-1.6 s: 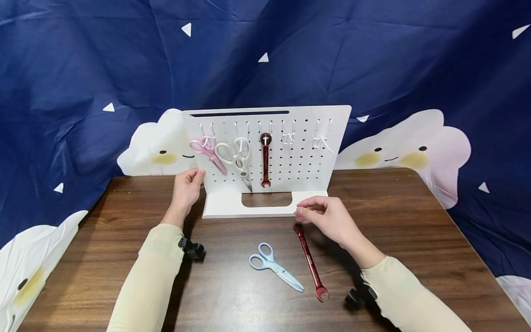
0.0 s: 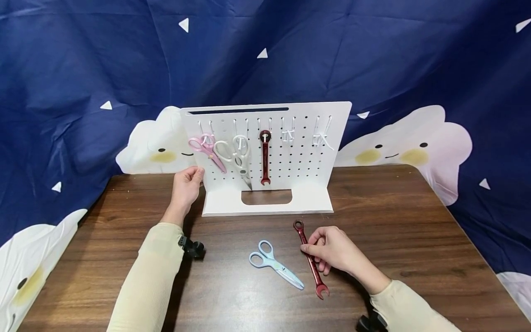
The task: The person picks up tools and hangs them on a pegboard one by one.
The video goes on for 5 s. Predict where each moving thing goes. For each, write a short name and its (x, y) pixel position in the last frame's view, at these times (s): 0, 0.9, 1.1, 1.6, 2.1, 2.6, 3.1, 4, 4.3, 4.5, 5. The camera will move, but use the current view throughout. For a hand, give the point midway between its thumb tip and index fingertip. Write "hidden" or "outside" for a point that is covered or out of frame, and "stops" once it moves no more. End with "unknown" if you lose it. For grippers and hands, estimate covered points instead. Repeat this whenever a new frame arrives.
longer red wrench: (310, 259) (314, 259) (314, 257) (311, 245) (311, 231) (308, 218) (303, 203) (300, 180) (298, 176) (297, 177) (292, 169)
right hand: (311, 248) (314, 252) (313, 249) (311, 238) (311, 223) (309, 213) (306, 199) (302, 175) (300, 170) (299, 170) (295, 163)

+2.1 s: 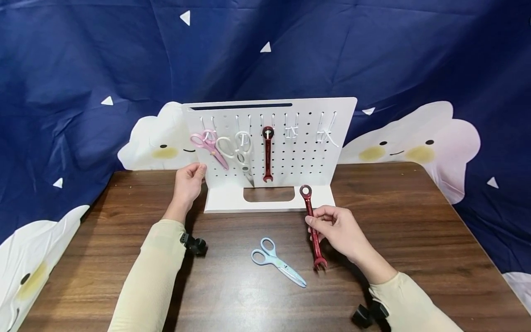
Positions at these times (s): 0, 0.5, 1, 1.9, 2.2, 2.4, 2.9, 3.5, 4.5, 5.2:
longer red wrench: (314, 230) (311, 217) (307, 201) (303, 178) (301, 174) (300, 174) (295, 166) (293, 160) (290, 154) (290, 154)
right hand: (314, 221) (312, 211) (309, 197) (305, 173) (303, 168) (302, 168) (298, 160) (295, 158) (304, 169) (307, 188)

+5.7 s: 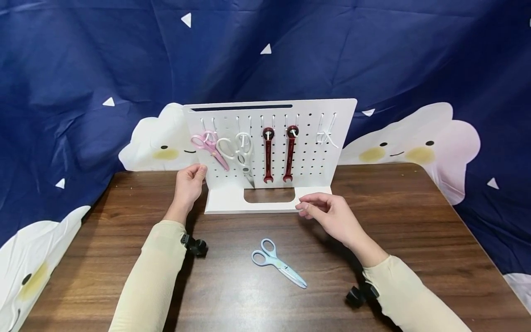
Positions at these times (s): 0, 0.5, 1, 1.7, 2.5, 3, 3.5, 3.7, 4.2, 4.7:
light blue scissors: (277, 263) (277, 263) (277, 263) (277, 263) (278, 262) (279, 265) (281, 262) (281, 255) (286, 239) (294, 226)
right hand: (308, 204) (307, 220) (303, 236) (294, 263) (290, 271) (293, 272) (293, 268) (294, 261) (300, 248) (308, 236)

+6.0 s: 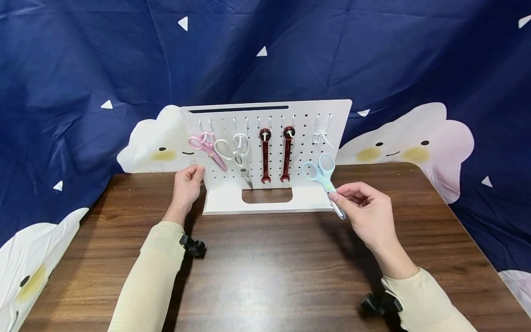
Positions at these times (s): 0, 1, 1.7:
light blue scissors: (327, 184) (324, 168) (315, 153)
right hand: (340, 193) (335, 177) (325, 163)

